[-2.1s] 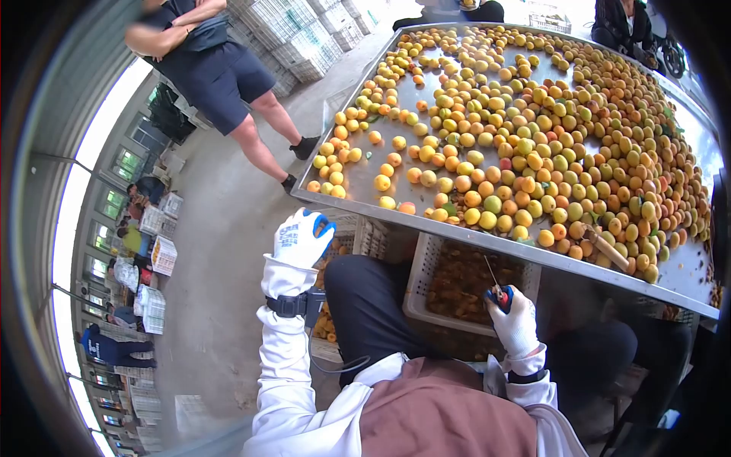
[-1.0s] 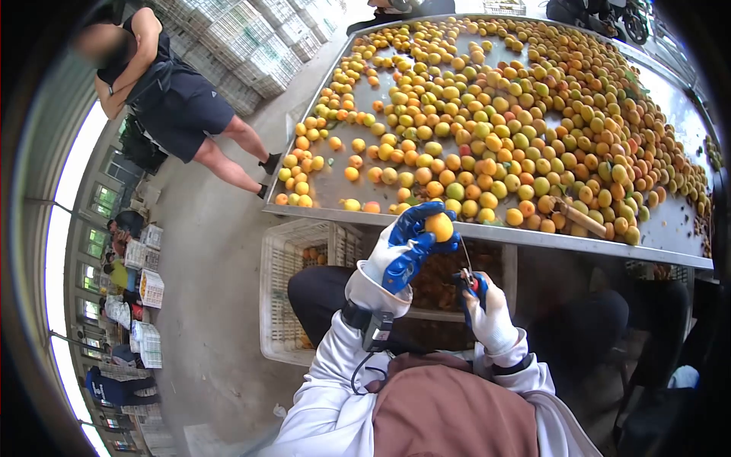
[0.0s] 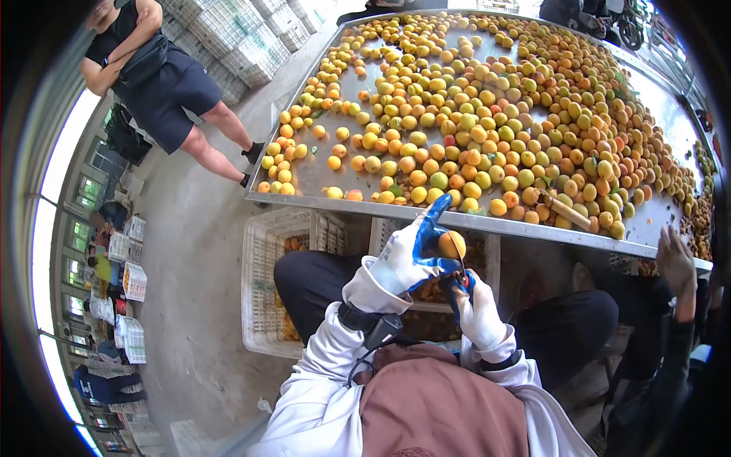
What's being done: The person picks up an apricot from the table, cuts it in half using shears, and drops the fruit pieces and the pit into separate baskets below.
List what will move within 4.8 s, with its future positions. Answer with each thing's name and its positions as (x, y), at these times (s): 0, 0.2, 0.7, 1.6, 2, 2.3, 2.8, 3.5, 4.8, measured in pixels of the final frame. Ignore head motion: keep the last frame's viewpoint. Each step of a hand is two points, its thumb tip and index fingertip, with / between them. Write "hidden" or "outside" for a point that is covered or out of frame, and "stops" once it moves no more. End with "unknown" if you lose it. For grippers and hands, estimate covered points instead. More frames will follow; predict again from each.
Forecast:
curved-blade cutting shears: (463, 274) (464, 274) (468, 274) (470, 283) (460, 290) (464, 279) (511, 248) (517, 273) (504, 253)
yellow apricot: (451, 244) (454, 252) (460, 256) (460, 254) (456, 253) (458, 247) (481, 268) (495, 274) (456, 274)
left hand: (455, 261)/(444, 202) (457, 278)/(448, 203) (464, 264)/(471, 251) (470, 273)/(470, 249) (465, 263)/(466, 253) (465, 259)/(469, 240) (483, 288)/(484, 241) (497, 267)/(499, 243) (455, 257)/(469, 261)
right hand: (454, 289)/(452, 284) (455, 288)/(453, 285) (462, 288)/(457, 275) (455, 294)/(452, 279) (453, 299)/(446, 304) (454, 290)/(450, 290) (496, 256)/(491, 242) (498, 271)/(500, 271) (494, 257)/(494, 251)

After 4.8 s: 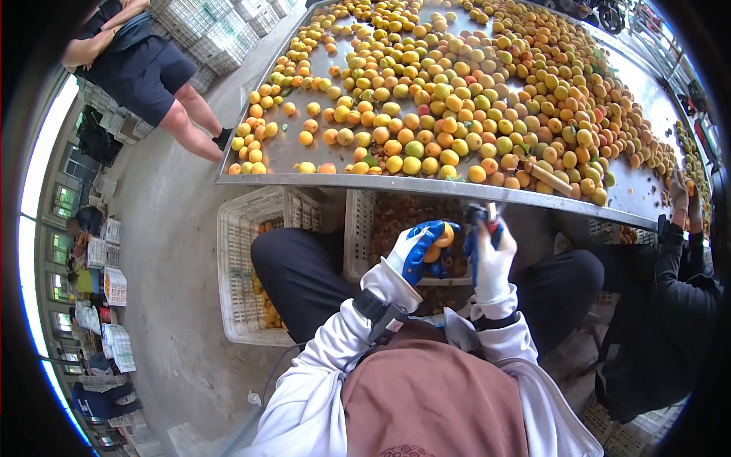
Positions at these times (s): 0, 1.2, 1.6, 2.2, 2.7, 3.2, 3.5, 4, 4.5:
curved-blade cutting shears: (488, 217) (516, 217) (519, 224) (475, 224) (459, 228) (451, 231) (449, 231) (449, 247) (457, 242)
yellow apricot: (439, 241) (459, 270) (445, 248) (437, 243) hidden hidden hidden hidden hidden
orange apricot: (330, 136) (330, 136) (330, 136) (330, 136) (330, 136) (341, 136) (353, 136) (431, 202) (452, 217)
left hand: (437, 223)/(452, 228) (467, 283)/(467, 267) (452, 259)/(447, 242) (443, 248)/(434, 233) (254, 210)/(245, 187) (331, 134)/(326, 130) (357, 150)/(354, 122) (430, 220)/(433, 185) (450, 225)/(456, 207)
right hand: (478, 221)/(477, 216) (507, 211)/(500, 228) (507, 216)/(496, 232) (458, 236)/(462, 231) (451, 241)/(454, 233) (445, 243)/(450, 239) (441, 247)/(446, 239) (447, 258)/(441, 256) (444, 257)/(443, 250)

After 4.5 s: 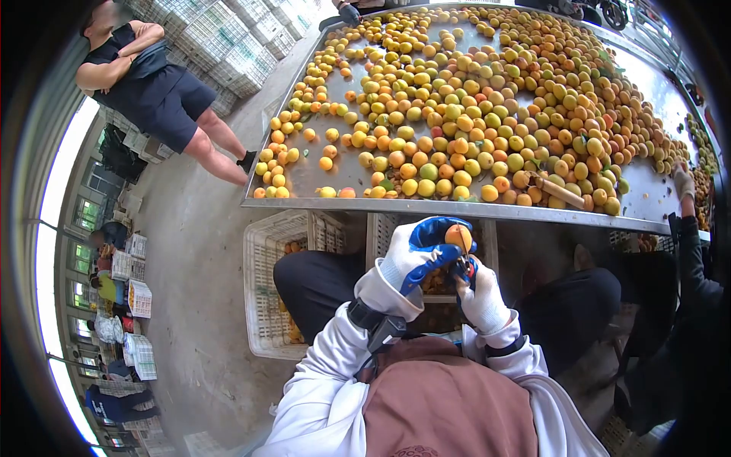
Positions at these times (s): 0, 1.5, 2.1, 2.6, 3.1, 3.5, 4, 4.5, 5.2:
curved-blade cutting shears: (467, 262) (440, 236) (472, 240) (468, 230) (464, 235) (479, 244) (543, 237) (549, 245) (539, 241)
orange apricot: (458, 239) (415, 242) (400, 237) (436, 269) (440, 252) (424, 241) (470, 270) (483, 270) (478, 275)
left hand: (456, 247)/(464, 228) (428, 238)/(428, 253) (410, 238)/(416, 237) (451, 280)/(448, 262) (425, 234)/(436, 228) (407, 226)/(436, 222) (467, 248)/(482, 268) (477, 255)/(485, 268) (476, 257)/(482, 276)
right hand: (456, 276)/(455, 270) (437, 266)/(433, 256) (451, 263)/(449, 247) (448, 249)/(443, 242) (458, 242)/(447, 229) (465, 251)/(466, 238) (535, 227)/(524, 240) (539, 234)/(519, 249) (530, 232)/(521, 252)

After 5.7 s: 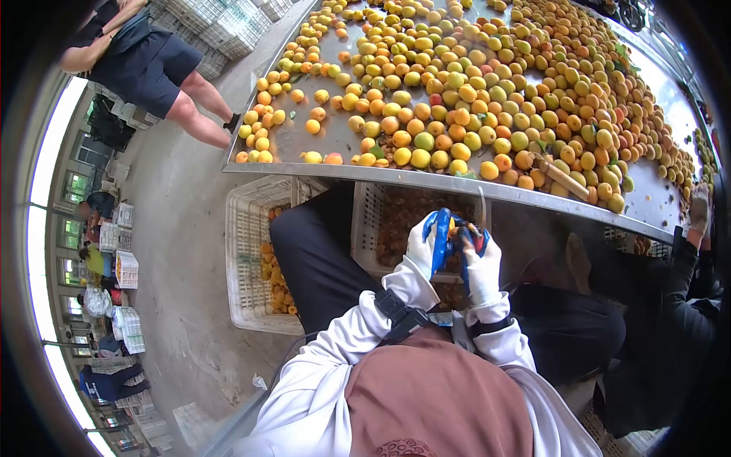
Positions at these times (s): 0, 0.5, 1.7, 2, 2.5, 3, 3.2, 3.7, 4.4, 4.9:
curved-blade cutting shears: (480, 234) (470, 238) (450, 242) (458, 245) (451, 245) (449, 252) (456, 250) stops
reddish-orange apricot: (332, 159) (332, 159) (332, 159) (347, 167) (381, 187) (425, 211) (445, 226) (453, 225) (459, 221) (450, 222)
left hand: (443, 213)/(454, 224) (442, 215)/(450, 216) (318, 150)/(307, 136) (337, 158)/(324, 150) (379, 200)/(382, 164) (423, 228)/(425, 194) (441, 240)/(447, 212) (456, 230)/(461, 210) (458, 225)/(466, 215) (460, 223)/(459, 225)
right hand: (464, 233)/(464, 234) (453, 244)/(456, 237) (449, 253)/(455, 240) (455, 255)/(463, 243) (448, 260)/(445, 244) (443, 269)/(440, 259) (445, 267)/(442, 256) (452, 262)/(445, 251) (451, 259)/(445, 250) (450, 258)/(441, 262)

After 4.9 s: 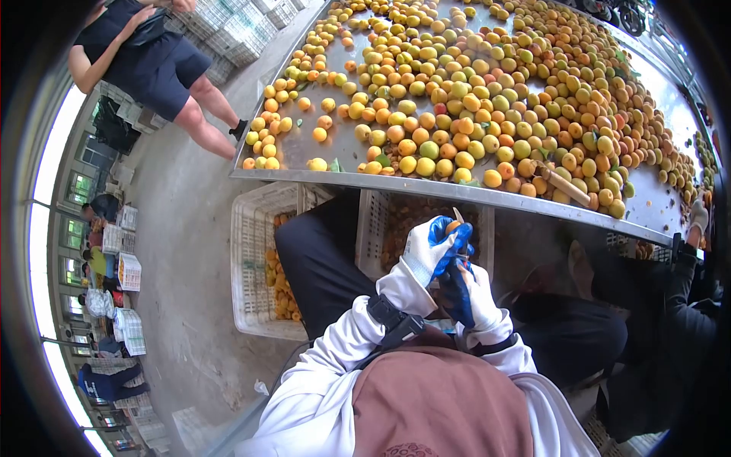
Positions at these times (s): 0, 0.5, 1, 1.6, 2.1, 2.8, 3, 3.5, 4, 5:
curved-blade cutting shears: (465, 254) (467, 254) (470, 255) (509, 243) (484, 244) (501, 237) (498, 237) (501, 241) (515, 239) (455, 255)
reddish-orange apricot: (455, 228) (462, 229) (468, 227) (445, 225) (471, 265) (479, 255) (477, 259) (484, 261) (483, 246) (427, 228)
left hand: (464, 230)/(463, 232) (458, 231)/(468, 221) (472, 231)/(475, 233) (452, 225)/(452, 229) (478, 280)/(471, 257) (486, 265)/(479, 245) (476, 275)/(476, 248) (488, 262)/(484, 248) (490, 251)/(491, 246) (427, 233)/(437, 210)
right hand: (455, 264)/(445, 268) (458, 262)/(445, 265) (459, 262)/(453, 260) (498, 250)/(486, 254) (482, 254)/(467, 249) (493, 248)/(481, 241) (493, 248)/(479, 237) (492, 249)/(476, 242) (500, 245)/(491, 236) (451, 269)/(438, 264)

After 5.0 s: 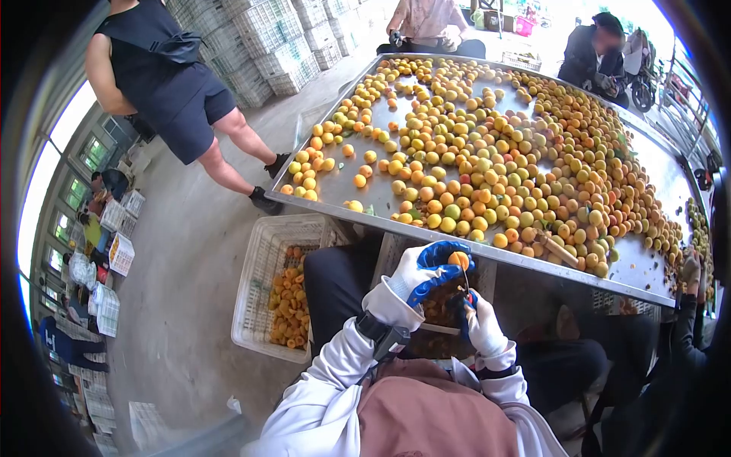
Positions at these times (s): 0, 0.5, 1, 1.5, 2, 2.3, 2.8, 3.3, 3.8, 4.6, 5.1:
curved-blade cutting shears: (468, 292) (438, 271) (453, 271) (455, 277) (450, 280) (457, 279) (452, 281) (453, 280) (454, 284) (456, 285) (465, 285)
reddish-orange apricot: (458, 262) (424, 252) (447, 258) (449, 259) (444, 255) (450, 256) (450, 264) (453, 271) (452, 269) (454, 267) (465, 269)
left hand: (458, 265)/(465, 252) (417, 254)/(429, 237) (442, 255)/(452, 256) (452, 268)/(455, 250) (444, 254)/(450, 250) (452, 260)/(453, 247) (457, 264)/(457, 268) (450, 264)/(455, 271) (448, 267)/(456, 266) (454, 266)/(459, 260) (458, 270)/(469, 265)
right hand: (464, 303)/(454, 298) (437, 285)/(425, 276) (446, 281)/(444, 271) (448, 288)/(446, 279) (444, 291)/(441, 282) (449, 289)/(448, 283) (446, 291)/(445, 283) (449, 287)/(438, 292) (447, 294)/(448, 289) (449, 290)/(440, 290) (457, 294)/(459, 290)

